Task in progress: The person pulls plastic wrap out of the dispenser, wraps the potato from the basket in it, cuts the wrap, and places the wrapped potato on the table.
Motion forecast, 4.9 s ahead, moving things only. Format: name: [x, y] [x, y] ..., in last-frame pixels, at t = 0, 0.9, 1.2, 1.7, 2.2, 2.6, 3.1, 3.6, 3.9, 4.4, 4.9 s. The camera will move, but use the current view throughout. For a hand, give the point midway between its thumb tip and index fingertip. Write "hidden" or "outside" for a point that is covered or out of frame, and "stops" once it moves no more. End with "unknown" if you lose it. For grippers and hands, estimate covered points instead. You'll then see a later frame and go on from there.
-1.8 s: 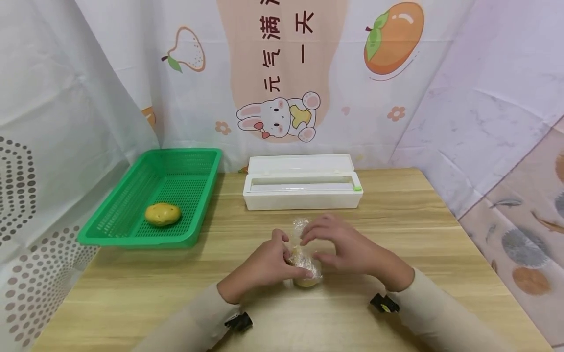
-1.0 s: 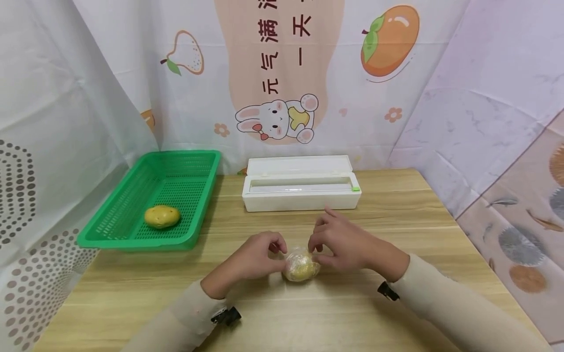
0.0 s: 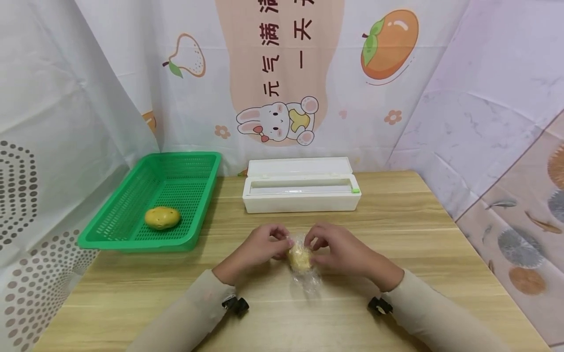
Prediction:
yellow potato in plastic wrap: [300, 259] [301, 250] [300, 249] [300, 247] [300, 250] stops
left hand: [289, 243] [289, 255] [290, 256] [292, 254] [292, 247] [293, 244] stops
right hand: [307, 257] [308, 253] [306, 255] [305, 252] [303, 252] [304, 252] [302, 252] [305, 246] [306, 245] [299, 247] [306, 251]

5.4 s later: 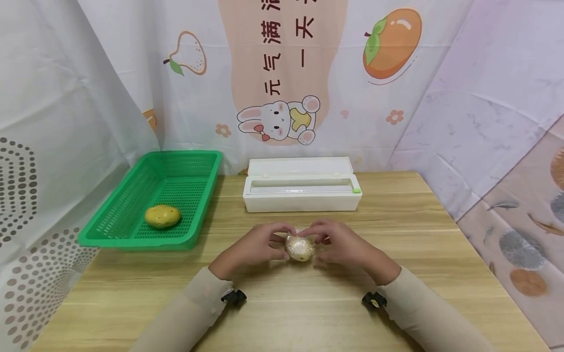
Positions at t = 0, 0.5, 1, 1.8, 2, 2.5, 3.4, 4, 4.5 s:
yellow potato in plastic wrap: [300, 248] [300, 243] [301, 244] [300, 252] [300, 251] [302, 251] [302, 250] [313, 251] [348, 243]
left hand: [291, 249] [293, 243] [293, 240] [291, 245] [291, 240] [295, 255] [295, 254] [307, 251] [340, 243]
right hand: [305, 250] [303, 245] [306, 239] [304, 245] [304, 243] [304, 244] [306, 247] [318, 244] [350, 235]

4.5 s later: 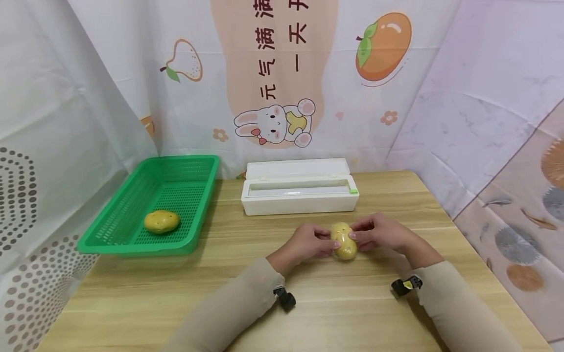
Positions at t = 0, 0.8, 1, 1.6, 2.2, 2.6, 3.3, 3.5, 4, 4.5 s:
yellow potato in plastic wrap: [344, 242] [387, 226] [396, 226] [406, 224] [407, 230] stops
left hand: [337, 243] [368, 216] [378, 216] [393, 215] [390, 216] [360, 206] [257, 185] [252, 189] [251, 198] [255, 200]
right hand: [348, 235] [397, 221] [406, 219] [417, 217] [422, 211] [406, 189] [347, 186] [340, 188] [339, 195] [339, 194]

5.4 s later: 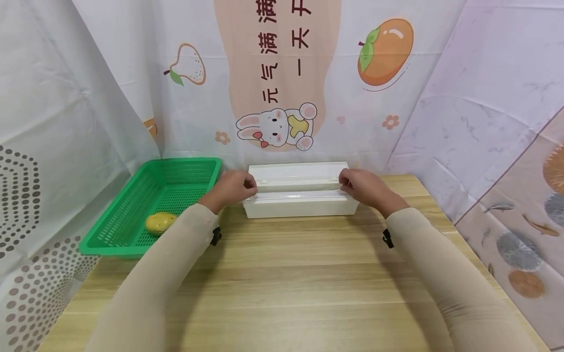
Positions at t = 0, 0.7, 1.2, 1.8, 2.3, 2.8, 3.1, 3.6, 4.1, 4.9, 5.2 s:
clear plastic wrap sheet: [300, 194] [301, 190] [302, 185] [302, 182] [302, 178] [303, 176] [303, 173] [303, 170] [303, 168] [304, 165] [306, 163]
left hand: [253, 192] [252, 186] [248, 180] [246, 172] [245, 165] [244, 155] [242, 151] [240, 145] [237, 140] [233, 133] [232, 130]
right hand: [341, 187] [350, 186] [352, 178] [354, 169] [357, 162] [360, 153] [362, 148] [365, 142] [370, 138] [381, 130] [383, 127]

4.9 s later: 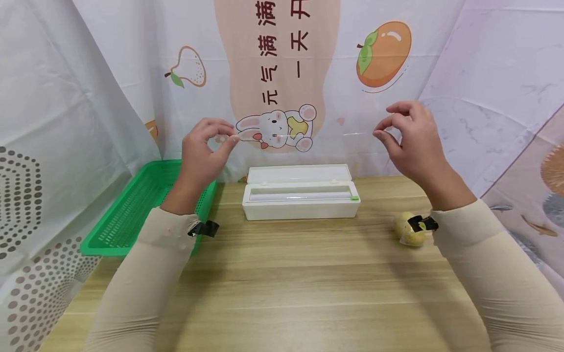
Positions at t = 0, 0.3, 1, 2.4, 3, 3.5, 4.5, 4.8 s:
clear plastic wrap sheet: [303, 165] [304, 163] [305, 160] [308, 189] [307, 235] [307, 260] stops
left hand: [232, 134] [231, 131] [227, 126] [213, 183] [218, 273] [227, 315] [246, 310] [245, 309]
right hand: [379, 131] [381, 128] [388, 121] [413, 179] [412, 271] [391, 316] [366, 308] [365, 303]

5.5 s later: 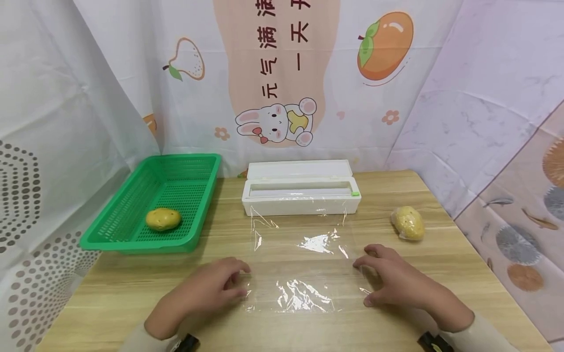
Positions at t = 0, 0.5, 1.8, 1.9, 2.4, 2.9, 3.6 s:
bare yellow potato: [163, 219] [163, 219] [163, 219] [163, 219] [166, 219] [168, 213] [178, 183]
left hand: [243, 285] [193, 221] [163, 199] [165, 204] [163, 218] [164, 210] [173, 181]

